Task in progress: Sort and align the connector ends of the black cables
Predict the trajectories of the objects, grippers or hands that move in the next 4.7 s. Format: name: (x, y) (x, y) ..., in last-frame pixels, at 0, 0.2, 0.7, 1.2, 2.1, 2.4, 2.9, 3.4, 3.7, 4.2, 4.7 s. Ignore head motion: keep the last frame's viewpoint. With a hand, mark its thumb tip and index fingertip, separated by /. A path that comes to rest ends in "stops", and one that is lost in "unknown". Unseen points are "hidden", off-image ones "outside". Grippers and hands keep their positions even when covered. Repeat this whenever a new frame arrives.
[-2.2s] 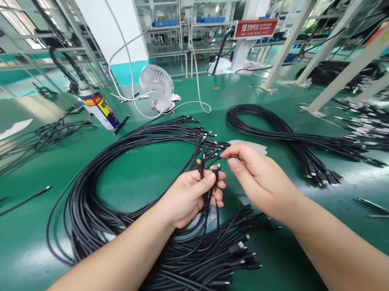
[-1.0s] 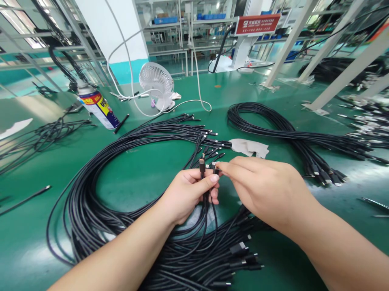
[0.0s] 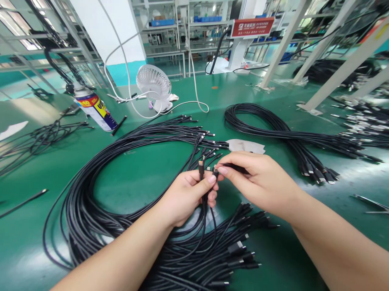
thin black hand tool: (236, 168) (237, 169) (241, 167) (241, 169) (243, 165) (226, 164) (290, 181) (290, 180) (293, 179) (296, 179) (228, 172)
left hand: (223, 175)/(223, 182) (226, 179)/(218, 189) (224, 175)/(221, 183) (222, 175)/(220, 181) (225, 179)/(224, 183) (225, 180)/(213, 181) (227, 183)/(208, 180) (226, 184)/(203, 182) (226, 185)/(203, 183) (227, 184)/(208, 181) (231, 190)/(214, 183)
right hand: (221, 167)/(216, 173) (221, 169)/(219, 177) (225, 168)/(220, 173) (225, 171)/(221, 179) (226, 162)/(228, 168) (228, 164)/(221, 167) (222, 174)/(216, 176) (222, 176)/(215, 175) (225, 176)/(214, 172) (226, 170)/(216, 168) (222, 171)/(223, 181)

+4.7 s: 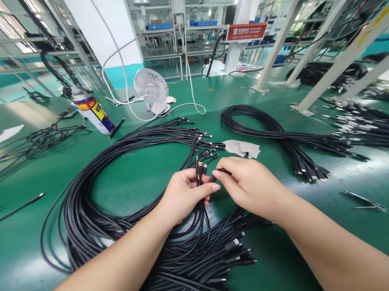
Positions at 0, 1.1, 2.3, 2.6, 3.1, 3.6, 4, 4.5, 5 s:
bunch of black USB cables: (201, 202) (201, 201) (201, 200) (202, 200) (202, 196) (204, 195) (199, 194) stops
thin black hand tool: (224, 171) (241, 157) (230, 171) (229, 169) (230, 163) (227, 166) (221, 166) (221, 165) (249, 170)
left hand: (227, 189)/(211, 183) (220, 176)/(218, 182) (220, 174)/(215, 184) (220, 175)/(218, 184) (215, 171)/(216, 176) (216, 171)/(217, 191) (211, 169)/(209, 188) (209, 173)/(210, 185) (208, 172)/(214, 177)
right hand: (218, 171)/(219, 181) (226, 153)/(227, 161) (219, 171)/(214, 177) (213, 168)/(214, 177) (215, 159)/(226, 171) (201, 166)/(212, 176) (200, 166)/(207, 175) (202, 166)/(208, 178) (222, 170)/(209, 172)

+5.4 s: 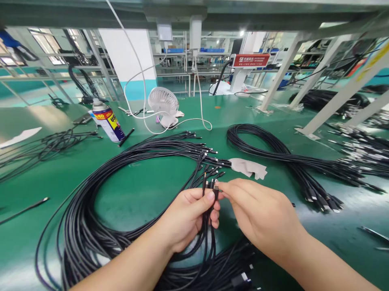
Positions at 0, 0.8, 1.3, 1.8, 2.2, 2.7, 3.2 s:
thin black hand tool: (293, 205) (297, 203) (304, 201) (303, 201) (302, 202) (301, 203) hidden
left hand: (221, 193)/(225, 199) (224, 195)/(219, 207) (224, 196)/(219, 208) (225, 193)/(220, 206) (225, 192)/(225, 200) (224, 192)/(220, 206) (224, 193)/(225, 198)

